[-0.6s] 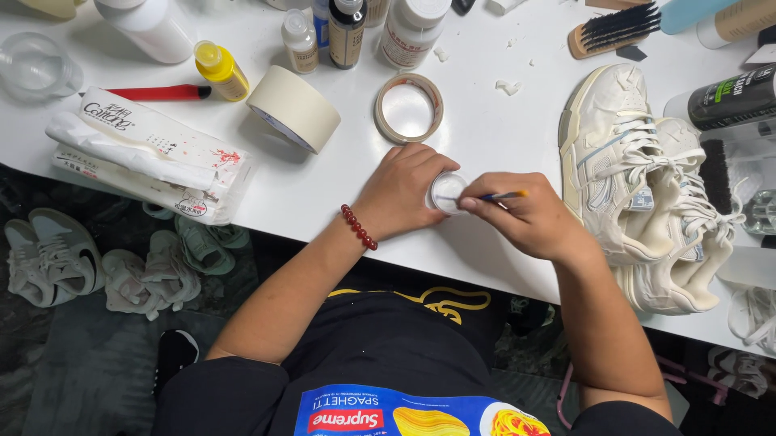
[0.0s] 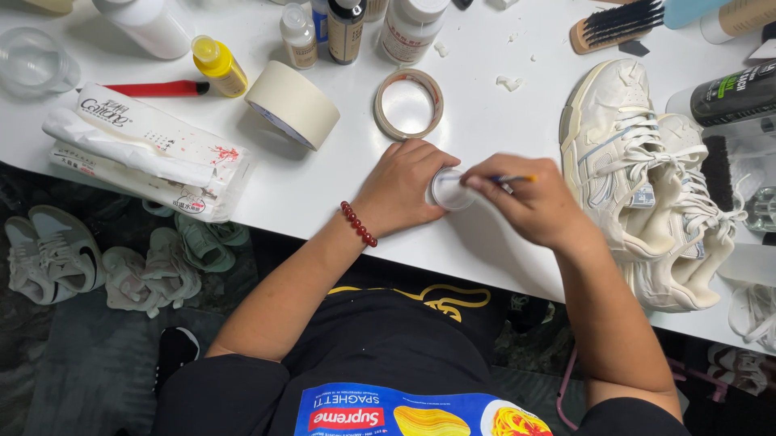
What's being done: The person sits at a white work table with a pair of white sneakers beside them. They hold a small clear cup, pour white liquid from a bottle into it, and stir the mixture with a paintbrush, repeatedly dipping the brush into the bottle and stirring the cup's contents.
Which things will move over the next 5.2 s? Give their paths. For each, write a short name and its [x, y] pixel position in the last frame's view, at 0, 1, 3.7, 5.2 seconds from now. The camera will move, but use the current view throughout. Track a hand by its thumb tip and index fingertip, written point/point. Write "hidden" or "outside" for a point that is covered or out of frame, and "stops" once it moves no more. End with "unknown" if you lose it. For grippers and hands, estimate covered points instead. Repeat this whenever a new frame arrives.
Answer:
small clear plastic cup: [452, 190] [455, 189] [765, 317] [564, 225]
blue paintbrush with orange bristles: [491, 179] [504, 169] hidden [740, 158]
left hand: [450, 210]/[455, 167] [446, 210]/[456, 167] [666, 312]/[631, 246] [514, 252]/[530, 158]
right hand: [479, 180]/[477, 178] [483, 181]/[490, 188] unknown

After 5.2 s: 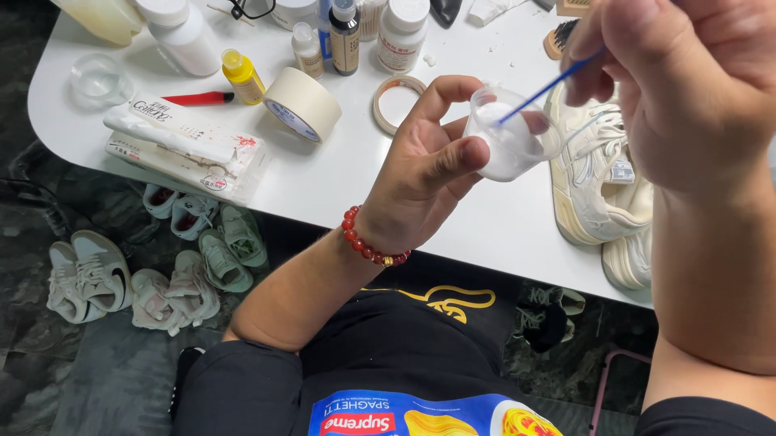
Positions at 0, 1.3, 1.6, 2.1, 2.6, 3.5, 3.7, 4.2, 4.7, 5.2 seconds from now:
small clear plastic cup: [509, 136] [446, 169] [434, 168] [427, 172] [426, 177] [425, 181] [424, 185] [425, 187] [421, 182] [412, 175]
blue paintbrush with orange bristles: [600, 55] [520, 170] [506, 166] [481, 162] [466, 157] [469, 163] [466, 164] [463, 169] [475, 177] [469, 173]
left hand: [471, 148]/[483, 101] [451, 197]/[422, 143] [444, 187]/[419, 151] [435, 192]/[419, 139] [437, 204]/[421, 134] [426, 212]/[415, 134] [424, 217]/[416, 138] [427, 216]/[412, 143] [429, 209]/[409, 149] [425, 201]/[399, 146]
right hand: [647, 5]/[609, 58] [484, 159]/[484, 164] [471, 166]/[471, 166] [456, 169]/[456, 168] [440, 163]/[444, 164] [446, 159]/[449, 161] [448, 153]/[453, 156] [449, 159]/[450, 161] [456, 170]/[457, 171] [451, 163]/[451, 168]

